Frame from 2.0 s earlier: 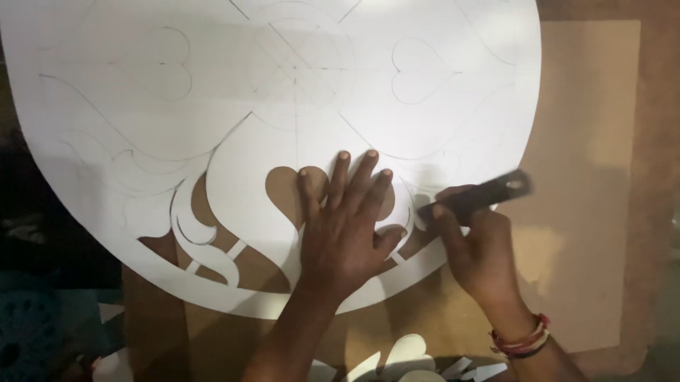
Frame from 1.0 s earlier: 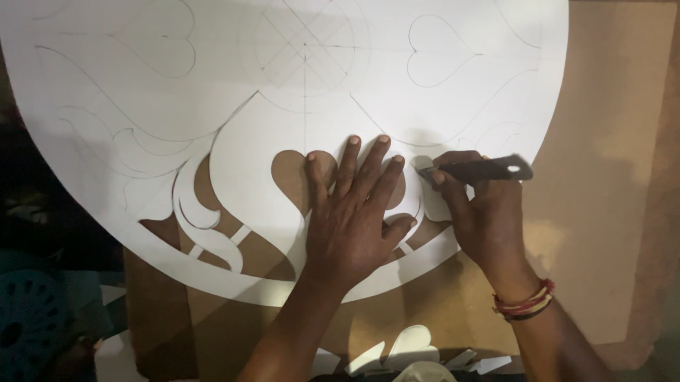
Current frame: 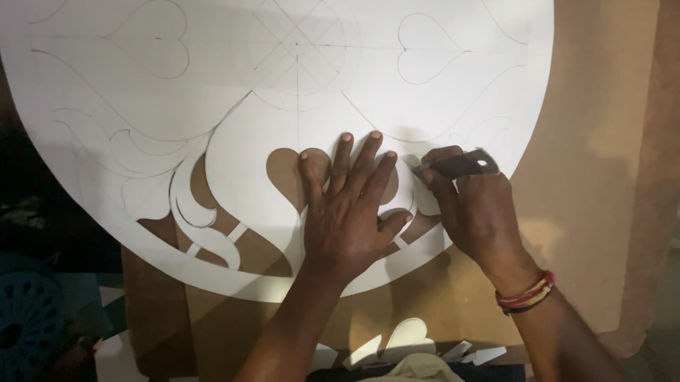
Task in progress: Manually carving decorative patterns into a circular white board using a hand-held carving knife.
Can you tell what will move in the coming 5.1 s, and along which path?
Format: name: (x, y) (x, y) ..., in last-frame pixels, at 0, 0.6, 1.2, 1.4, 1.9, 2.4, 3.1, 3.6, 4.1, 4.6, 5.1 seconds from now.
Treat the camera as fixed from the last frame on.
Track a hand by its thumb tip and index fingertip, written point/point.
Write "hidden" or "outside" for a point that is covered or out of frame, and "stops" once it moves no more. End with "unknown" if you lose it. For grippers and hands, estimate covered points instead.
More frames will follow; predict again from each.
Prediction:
dark flat carving knife: (457, 166) (461, 167) (467, 174) (466, 178) (470, 183) (476, 190) (479, 172) (475, 163) (487, 175) (509, 207) (470, 188)
left hand: (406, 218)/(389, 157) (407, 218)/(389, 156) (406, 216)/(389, 155) (405, 215)/(389, 155) (405, 216)/(388, 153) (408, 208)/(402, 150) (406, 207)/(408, 160) (406, 204)/(413, 175) (404, 231)/(389, 189) (403, 254)/(391, 208) (396, 255)/(387, 213)
right hand: (428, 171)/(427, 167) (430, 175)/(431, 167) (433, 183)/(436, 174) (435, 188)/(438, 176) (437, 193)/(439, 187) (437, 193)/(434, 185) (440, 181)/(436, 175) (440, 180)/(434, 179) (448, 184)/(439, 182) (461, 213)/(462, 203) (429, 196)/(430, 188)

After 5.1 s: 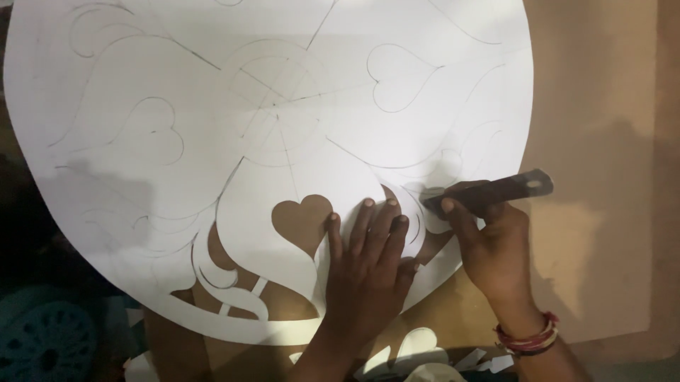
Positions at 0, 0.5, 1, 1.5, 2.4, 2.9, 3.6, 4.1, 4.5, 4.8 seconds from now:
circular white carved board: (276, 105) (276, 105) (276, 105) (276, 105) (276, 105) (276, 105) (276, 105) (276, 105) (271, 106) (286, 79)
dark flat carving knife: (489, 193) (484, 184) (488, 183) (493, 184) (482, 192) (508, 187) (572, 198) (493, 202) (498, 219) (512, 218)
left hand: (413, 265)/(402, 222) (407, 250)/(399, 217) (402, 206)/(420, 196) (402, 233)/(391, 192) (405, 236)/(390, 190) (406, 237)/(390, 190) (412, 248)/(383, 190) (288, 335)/(266, 298) (175, 301)/(150, 289) (156, 292)/(117, 269)
right hand: (445, 203)/(446, 194) (446, 203)/(447, 193) (448, 201)/(441, 196) (455, 197)/(449, 194) (440, 196)/(441, 190) (462, 189)/(460, 188) (517, 193)/(518, 194) (468, 204)/(463, 192) (456, 218)/(453, 207) (466, 219)/(462, 208)

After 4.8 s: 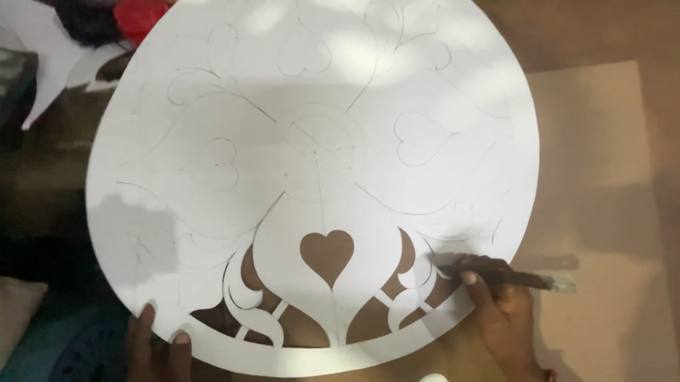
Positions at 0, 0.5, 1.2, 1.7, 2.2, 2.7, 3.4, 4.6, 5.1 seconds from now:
circular white carved board: (316, 153) (354, 82) (447, 85) (441, 108) stops
dark flat carving knife: (508, 276) (521, 254) (519, 269) (494, 226) (488, 222) (488, 221) (474, 219) (469, 232) (486, 214)
left hand: (179, 335)/(147, 311) (96, 148)/(68, 87) (385, 252)/(373, 213) (413, 290)/(398, 244) (415, 288)/(397, 243) (416, 290)/(400, 243) stops
right hand: (468, 275)/(464, 265) (477, 254)/(472, 245) (479, 263)/(476, 253) (455, 235)/(462, 222) (449, 231)/(455, 221) (449, 231)/(456, 219) (443, 231)/(444, 223) (445, 252)/(445, 241) (445, 228)/(445, 220)

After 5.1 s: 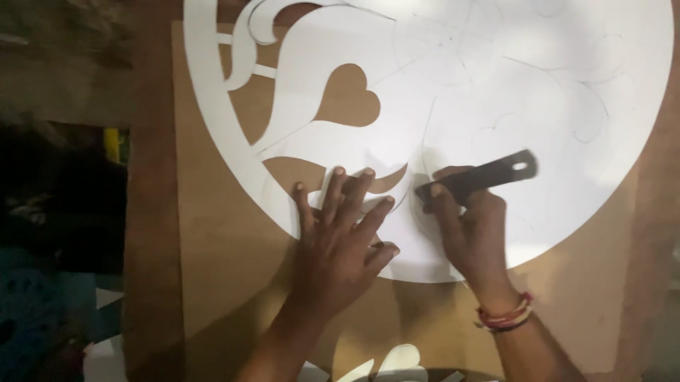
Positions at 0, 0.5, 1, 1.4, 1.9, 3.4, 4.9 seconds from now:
dark flat carving knife: (478, 177) (473, 183) (458, 189) (458, 190) (456, 194) (469, 207) (499, 240)
left hand: (395, 251)/(387, 204) (396, 253)/(388, 203) (393, 251)/(387, 203) (391, 250)/(386, 203) (392, 251)/(386, 203) (392, 232)/(390, 187) (147, 100)/(110, 76)
right hand: (434, 189)/(434, 181) (433, 191)/(432, 186) (428, 196)/(428, 190) (425, 199)/(427, 194) (428, 207)/(428, 199) (432, 207)/(429, 199) (459, 229)/(456, 217)

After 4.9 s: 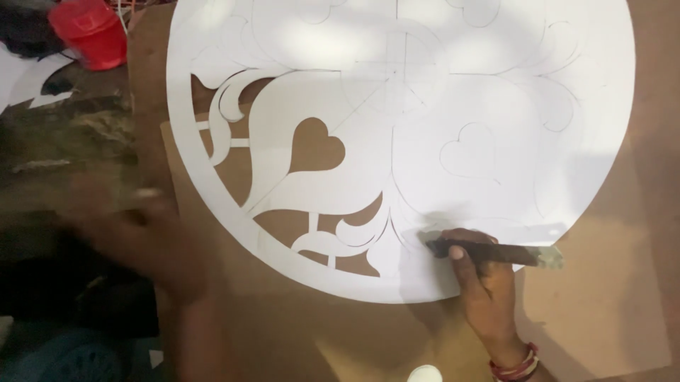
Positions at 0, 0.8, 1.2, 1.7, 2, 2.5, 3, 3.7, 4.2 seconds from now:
dark flat carving knife: (495, 253) (463, 174) (461, 170) (458, 170) (466, 168) (465, 169) (453, 170) (446, 175) (442, 177)
left hand: (147, 194)/(114, 182) (397, 267)/(372, 217) (396, 265)/(374, 218) (390, 263)/(373, 222) (391, 263)/(375, 220) (397, 268)/(375, 221) (397, 269)/(377, 214) (405, 282)/(376, 215) (403, 281)/(375, 213)
right hand: (454, 249)/(449, 237) (426, 184)/(426, 179) (423, 182)/(427, 176) (424, 182)/(423, 175) (427, 180)/(427, 177) (426, 180)/(427, 174) (420, 185)/(420, 179) (415, 193)/(418, 185) (419, 201)/(420, 192)

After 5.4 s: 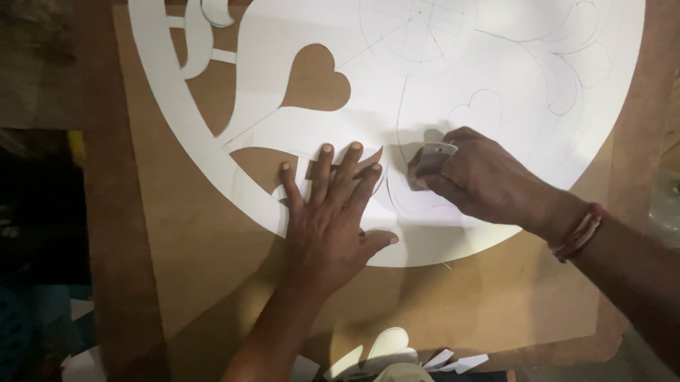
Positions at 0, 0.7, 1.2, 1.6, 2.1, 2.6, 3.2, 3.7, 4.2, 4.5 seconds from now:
circular white carved board: (418, 25) (418, 25) (418, 25) (418, 25) (418, 25) (407, 7) (309, 17) stops
dark flat carving knife: (430, 160) (426, 170) (432, 188) (433, 199) (587, 234) (561, 231) (501, 162) (480, 159) (454, 155) (455, 151)
left hand: (391, 243)/(374, 170) (391, 241)/(373, 171) (390, 241)/(373, 171) (389, 244)/(371, 173) (390, 238)/(360, 170) (391, 235)/(357, 178) (390, 226)/(376, 172) (390, 223)/(375, 171) (395, 236)/(381, 172) (397, 236)/(380, 174)
right hand: (422, 184)/(424, 183) (425, 187)/(420, 183) (435, 183)/(418, 183) (435, 195)/(426, 192) (541, 234)/(536, 235) (515, 218)/(508, 209) (455, 165)/(452, 158) (441, 165)/(433, 162) (434, 163)/(425, 148) (438, 165)/(431, 154)

